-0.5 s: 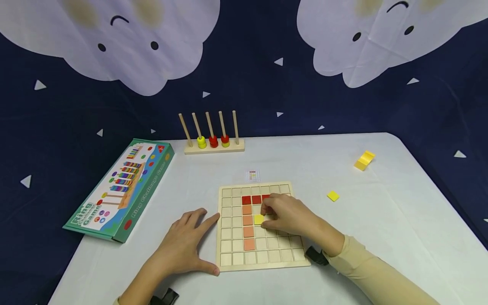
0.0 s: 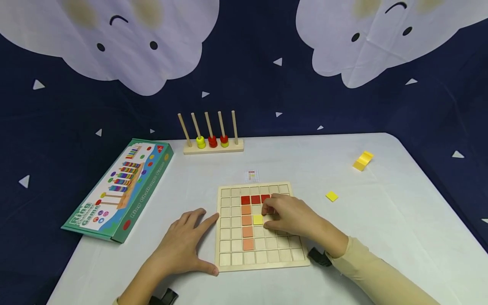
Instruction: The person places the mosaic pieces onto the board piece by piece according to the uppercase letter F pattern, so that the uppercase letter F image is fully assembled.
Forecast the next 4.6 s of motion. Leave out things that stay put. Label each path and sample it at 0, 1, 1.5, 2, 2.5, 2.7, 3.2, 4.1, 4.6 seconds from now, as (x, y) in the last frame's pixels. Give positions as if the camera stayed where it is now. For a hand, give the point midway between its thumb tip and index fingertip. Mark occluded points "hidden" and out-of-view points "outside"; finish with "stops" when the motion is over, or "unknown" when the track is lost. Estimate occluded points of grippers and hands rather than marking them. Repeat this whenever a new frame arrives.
yellow square mosaic tile: (332, 196) (332, 196) (332, 196) (332, 195) (329, 194) (328, 194) (317, 196) (279, 213) (271, 216)
right hand: (266, 223) (324, 198) (331, 198) (333, 197) (333, 196) (332, 196) (321, 200) (284, 216) (276, 219)

